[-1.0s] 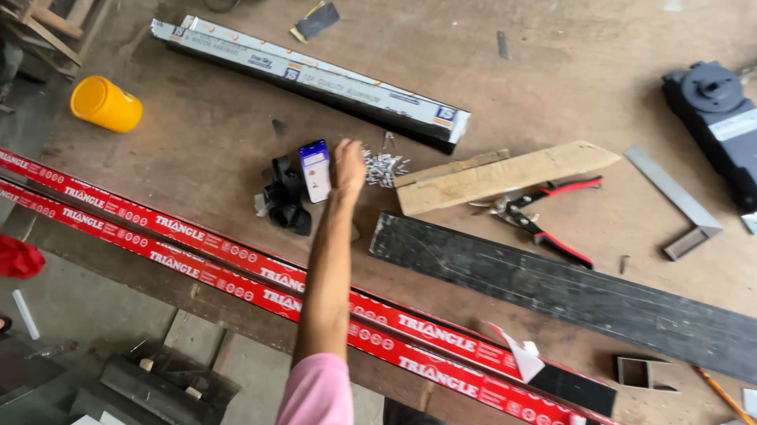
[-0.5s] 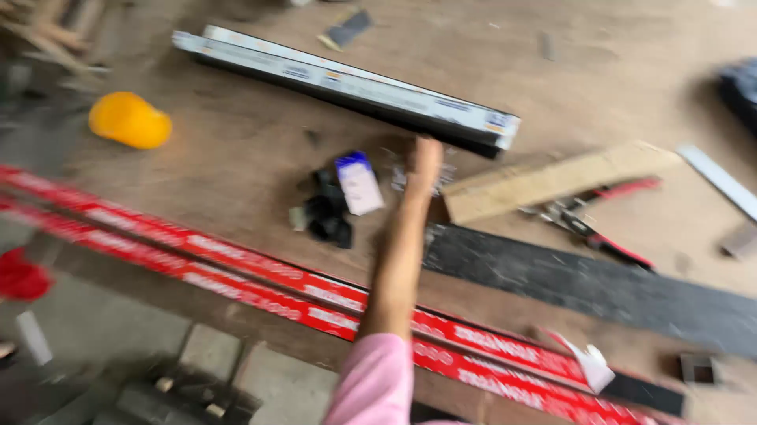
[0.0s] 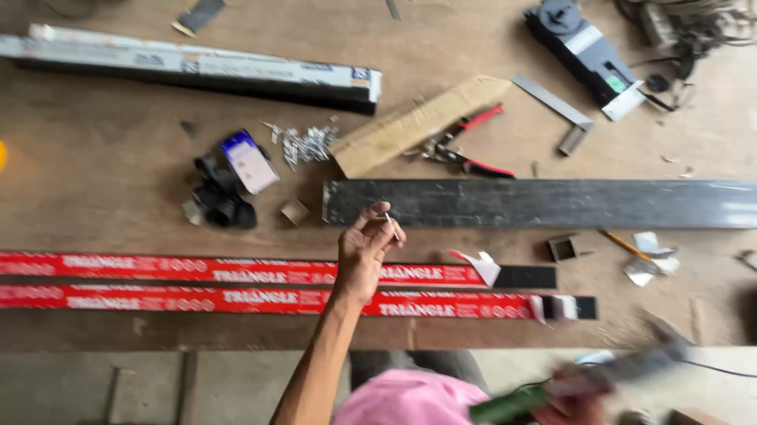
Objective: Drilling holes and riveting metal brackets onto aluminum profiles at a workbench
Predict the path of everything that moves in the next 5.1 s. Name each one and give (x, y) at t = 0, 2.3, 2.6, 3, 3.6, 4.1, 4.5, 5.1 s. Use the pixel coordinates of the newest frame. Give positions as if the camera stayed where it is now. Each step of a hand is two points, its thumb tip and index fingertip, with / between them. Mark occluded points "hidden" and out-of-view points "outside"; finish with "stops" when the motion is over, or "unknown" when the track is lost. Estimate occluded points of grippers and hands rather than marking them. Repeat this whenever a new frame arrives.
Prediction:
yellow plastic jar: (2, 155) outside (12, 159) (72, 216) (390, 365) outside outside outside
yellow jar lid: hidden outside outside outside (392, 365) outside outside outside
hand rivet gun with green and black handles: (603, 375) (338, 274) (337, 257) (338, 248) stops
left hand: (391, 226)/(389, 206) (22, 145)/outside (34, 171)/(13, 139) (102, 271)/(97, 198) (370, 395)/(398, 308) outside outside/(702, 399) (756, 413)/(755, 331)
right hand: (519, 394)/(534, 379) (310, 297)/(328, 255) (310, 285)/(327, 240) (228, 258)/(248, 219) (401, 375)/(412, 319) outside outside outside

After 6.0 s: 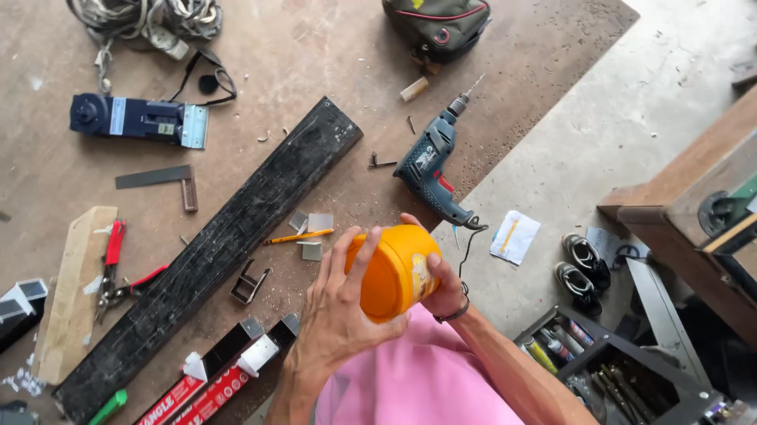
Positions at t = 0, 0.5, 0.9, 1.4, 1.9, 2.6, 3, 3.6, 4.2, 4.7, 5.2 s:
yellow plastic jar: (405, 267) (411, 247) (416, 262) (432, 242) (435, 236) (413, 252) (416, 249) (408, 271) (407, 254) (423, 287) (447, 238)
yellow jar lid: (377, 277) (380, 260) (399, 277) (400, 253) (411, 239) (387, 252) (392, 251) (357, 271) (374, 254) (405, 297) (424, 229)
left hand: (405, 318)/(375, 227) (415, 294)/(369, 212) (390, 296)/(439, 277) (438, 292)/(402, 205) (442, 289)/(433, 206) (397, 306)/(423, 234) (414, 295)/(426, 222) (360, 322)/(403, 247) (412, 295)/(383, 205) (403, 326)/(444, 301) (432, 232)/(448, 209)
right hand: (431, 257)/(404, 216) (430, 238)/(403, 202) (423, 230)/(388, 227) (454, 225)/(423, 194) (459, 217)/(423, 202) (442, 220)/(409, 217) (434, 209)/(402, 223) (427, 229)/(395, 250) (435, 233)/(405, 208) (438, 244)/(402, 253) unknown

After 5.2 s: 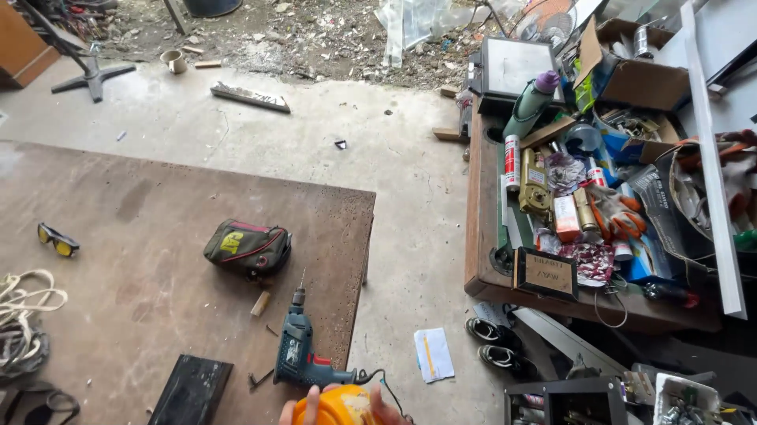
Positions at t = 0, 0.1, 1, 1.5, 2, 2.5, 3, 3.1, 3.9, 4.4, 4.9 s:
yellow plastic jar: (345, 407) (351, 411) outside (209, 326) (203, 312) stops
yellow jar lid: (322, 414) (331, 417) outside (194, 331) (191, 304) stops
teal electric drill: (298, 349) (298, 349) (298, 349) (298, 349) (298, 349) (296, 351) (309, 346) (338, 346) (430, 368) (407, 397) (403, 415)
left hand: (333, 411)/(330, 383) outside/(334, 389) outside/(293, 406) (229, 355)/(183, 303) (228, 362)/(203, 344) outside outside outside outside outside outside

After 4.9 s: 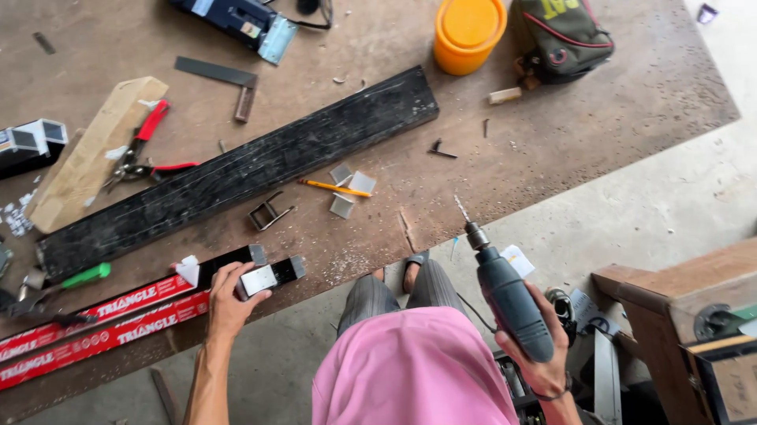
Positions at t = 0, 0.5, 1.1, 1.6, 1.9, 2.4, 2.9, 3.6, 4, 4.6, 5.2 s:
hand rivet gun with green and black handles: (57, 297) (57, 297) (57, 297) (57, 297) (57, 297) (57, 297) (48, 297) (39, 281) (205, 283) (288, 329) (276, 326)
teal electric drill: (511, 300) (542, 162) (533, 152) (524, 167) stops
red-wrapped aluminum profile with bracket: (148, 327) (148, 327) (148, 327) (148, 327) (148, 327) (148, 327) (148, 327) (148, 327) (148, 327) (156, 341) (152, 334)
left hand: (268, 292)/(252, 264) (310, 239)/(308, 224) (229, 209)/(234, 195) (168, 156)/(141, 158) (177, 180)/(157, 170) (111, 322)/(97, 322) (75, 307)/(90, 326) (80, 348)/(64, 328) (193, 309)/(189, 269) (258, 290)/(248, 269) (259, 289)/(249, 268)
right hand: (498, 335)/(530, 286) (498, 188)/(537, 153) (499, 182)/(550, 142) unknown

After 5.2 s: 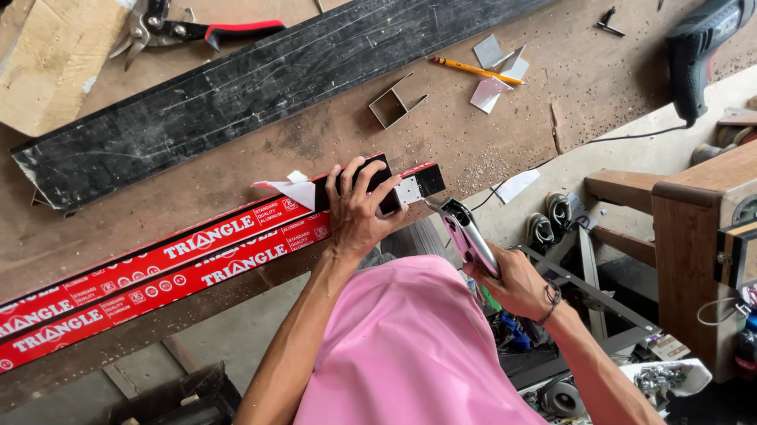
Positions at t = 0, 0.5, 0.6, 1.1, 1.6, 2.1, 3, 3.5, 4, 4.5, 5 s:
hand rivet gun with green and black handles: (470, 244) (463, 243) (460, 242) (456, 238) (454, 238) (452, 244) (449, 242) (450, 240) (475, 259) (449, 242) (460, 255)
red-wrapped aluminum profile with bracket: (219, 272) (211, 276) (210, 277) (207, 273) (195, 274) (211, 271) (211, 266) stops
red-wrapped aluminum profile with peeled film: (199, 243) (199, 243) (199, 243) (199, 243) (178, 231) (184, 223) stops
left hand: (405, 205)/(397, 179) (407, 203)/(398, 180) (407, 203)/(397, 180) (404, 208)/(396, 175) (388, 191)/(395, 155) (403, 208)/(395, 182) (403, 205)/(394, 182) stops
right hand: (461, 269)/(485, 273) (455, 267)/(469, 267) (457, 266)/(468, 265) (456, 265)/(465, 267) (454, 266)/(465, 267) (449, 272)/(460, 266) (441, 273)/(460, 266) (441, 261)/(460, 263) (485, 298)/(479, 287) (438, 265)/(459, 262) (464, 288)/(470, 276)

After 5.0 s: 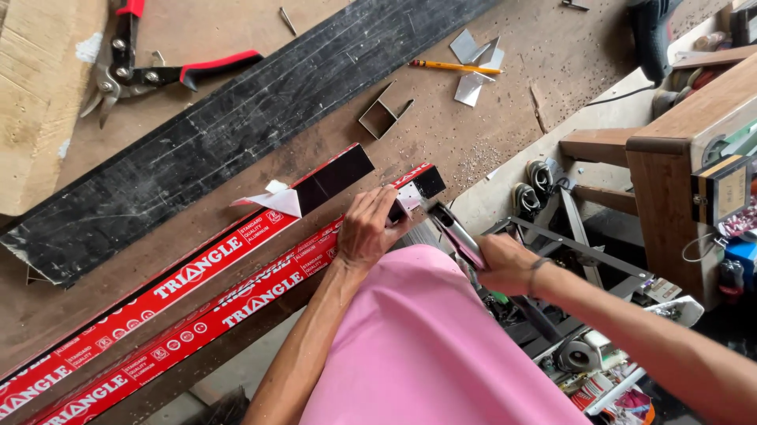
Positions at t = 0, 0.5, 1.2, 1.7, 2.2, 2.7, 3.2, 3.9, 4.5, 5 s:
hand rivet gun with green and black handles: (471, 248) (457, 236) (537, 247) (574, 77) (553, 64) stops
teal electric drill: (651, 29) (651, 29) (651, 29) (651, 29) outside (710, 152) (530, 258) (509, 229) (477, 235) (463, 226)
red-wrapped aluminum profile with bracket: (237, 307) (243, 300) (252, 296) (291, 283) (258, 302) (245, 307) (239, 309) (255, 299) (257, 298) (261, 294)
right hand: (480, 279)/(483, 266) (446, 257)/(465, 253) (528, 273)/(546, 272) (548, 101)/(571, 63) (611, 7)/outside (705, 179)/(683, 197) (543, 288)/(536, 221) (527, 266)/(510, 203) (505, 262)/(469, 200) (499, 248)/(451, 193)

